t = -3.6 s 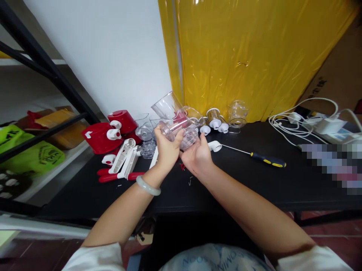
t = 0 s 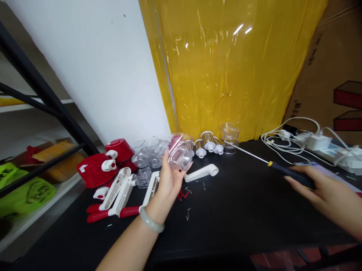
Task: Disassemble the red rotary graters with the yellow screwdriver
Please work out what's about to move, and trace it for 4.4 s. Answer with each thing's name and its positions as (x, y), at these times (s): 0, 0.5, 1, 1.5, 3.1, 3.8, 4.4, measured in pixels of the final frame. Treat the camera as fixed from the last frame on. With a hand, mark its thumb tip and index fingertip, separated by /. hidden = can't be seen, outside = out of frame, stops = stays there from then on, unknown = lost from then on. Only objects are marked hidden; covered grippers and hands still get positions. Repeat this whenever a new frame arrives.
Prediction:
clear plastic grater housing: (179, 151) (166, 150) (160, 150) (159, 149) (160, 150) (169, 150) (215, 151)
clear round plastic base piece: (182, 160) (173, 157) (174, 157) (173, 156) (175, 158) (186, 161) (228, 168)
yellow and black screwdriver: (271, 164) (231, 182) (228, 177) (227, 175) (228, 171) (254, 163) (254, 171)
left hand: (168, 149)/(175, 147) (157, 152)/(164, 149) (158, 152)/(164, 149) (159, 153)/(162, 151) (159, 154)/(160, 148) (178, 158)/(166, 159) (233, 162)/(209, 157)
right hand: (284, 181)/(284, 176) (245, 194)/(244, 188) (243, 188)/(242, 178) (249, 168)/(243, 176) (249, 172)/(250, 165) (268, 169)/(264, 164) (256, 169)/(262, 153)

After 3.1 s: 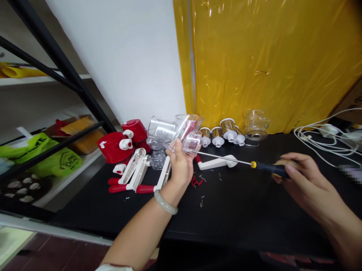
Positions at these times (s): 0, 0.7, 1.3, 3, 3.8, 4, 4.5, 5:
clear plastic grater housing: (177, 133) (187, 134) (241, 140) (227, 128) (224, 132) (223, 134) (220, 139) (197, 136)
clear round plastic base piece: (193, 143) (206, 148) (254, 161) (246, 151) (247, 149) (248, 150) (246, 153) (239, 154)
yellow and black screwdriver: (255, 165) (285, 158) (279, 166) stops
left hand: (178, 137)/(177, 131) (198, 144)/(182, 143) (263, 155)/(232, 146) (247, 136)/(236, 135) (243, 135)/(233, 135) (239, 136)/(231, 135) (222, 136)/(221, 138) (202, 136)/(199, 137)
right hand: (283, 169)/(283, 161) (305, 168)/(298, 162) (289, 166)/(299, 148) (253, 152)/(243, 140) (245, 153)/(256, 131) (245, 152)/(264, 124) (235, 161)/(272, 131) (233, 163)/(238, 143)

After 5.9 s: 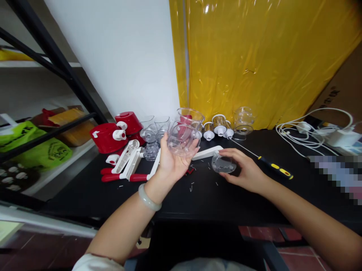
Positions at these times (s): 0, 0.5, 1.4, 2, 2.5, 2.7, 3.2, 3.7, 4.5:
clear plastic grater housing: (184, 132) (178, 139) (102, 164) (110, 162) (190, 130) (260, 116) (272, 119) (261, 118) (263, 122)
clear round plastic base piece: (223, 163) (238, 172) (150, 144) (148, 147) stops
white crank arm with red grip: (205, 154) (205, 154) (205, 154) (205, 154) (205, 154) (205, 154) (206, 151) (208, 150) (163, 148)
left hand: (167, 129)/(186, 134) (163, 137)/(182, 141) (83, 173)/(106, 160) (100, 167)/(122, 161) (183, 138)/(202, 142) (207, 147)/(210, 154) (203, 154)/(204, 147) (207, 152)/(207, 150) (172, 150)/(168, 141)
right hand: (222, 173)/(220, 157) (238, 181)/(232, 162) (152, 144)/(152, 140) (142, 149)/(150, 146) (195, 143)/(203, 117) (261, 112)/(266, 96) (267, 114)/(282, 103) (255, 113)/(264, 107) (258, 157)/(268, 155)

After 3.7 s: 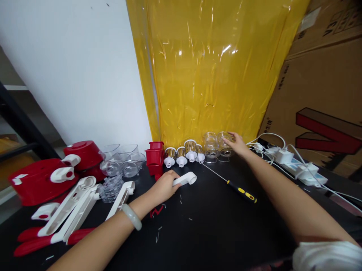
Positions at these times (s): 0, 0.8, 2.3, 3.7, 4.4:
yellow and black screwdriver: (229, 182) (230, 184) (189, 181) stops
white crank arm with red grip: (181, 181) (123, 191) (129, 184) (111, 189) (109, 193)
left hand: (180, 184)/(180, 181) (134, 192)/(131, 180) (134, 179)/(127, 156) (121, 182)/(93, 168) (121, 184)/(91, 181)
right hand: (221, 140)/(227, 133) (229, 183)/(238, 180) (200, 180)/(203, 180) (205, 179)/(206, 175) (208, 176)/(205, 168)

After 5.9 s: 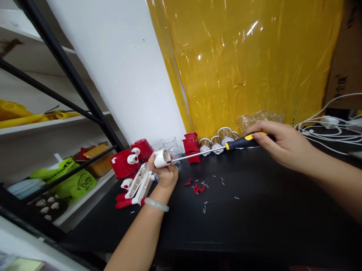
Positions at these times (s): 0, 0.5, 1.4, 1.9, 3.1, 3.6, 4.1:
left hand: (172, 160)/(153, 157) (174, 162)/(157, 158) (173, 156)/(157, 150) unknown
right hand: (250, 135)/(248, 141) (253, 126)/(261, 144) (249, 131)/(245, 133) (249, 130)/(246, 134) (249, 130)/(245, 136) (262, 127)/(250, 133) (257, 144)/(258, 127)

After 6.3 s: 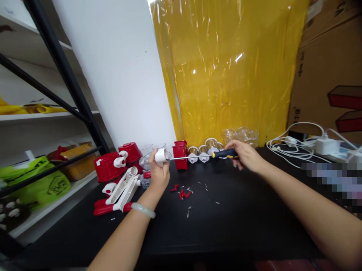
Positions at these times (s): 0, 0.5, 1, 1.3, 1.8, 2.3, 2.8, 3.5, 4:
right hand: (227, 145)/(227, 151) (229, 149)/(233, 137) (231, 145)/(232, 136) (233, 146)/(228, 149) (230, 147)/(229, 145) (231, 151)/(231, 143) (233, 151)/(236, 136) (237, 140)/(229, 141) (235, 145)/(229, 142)

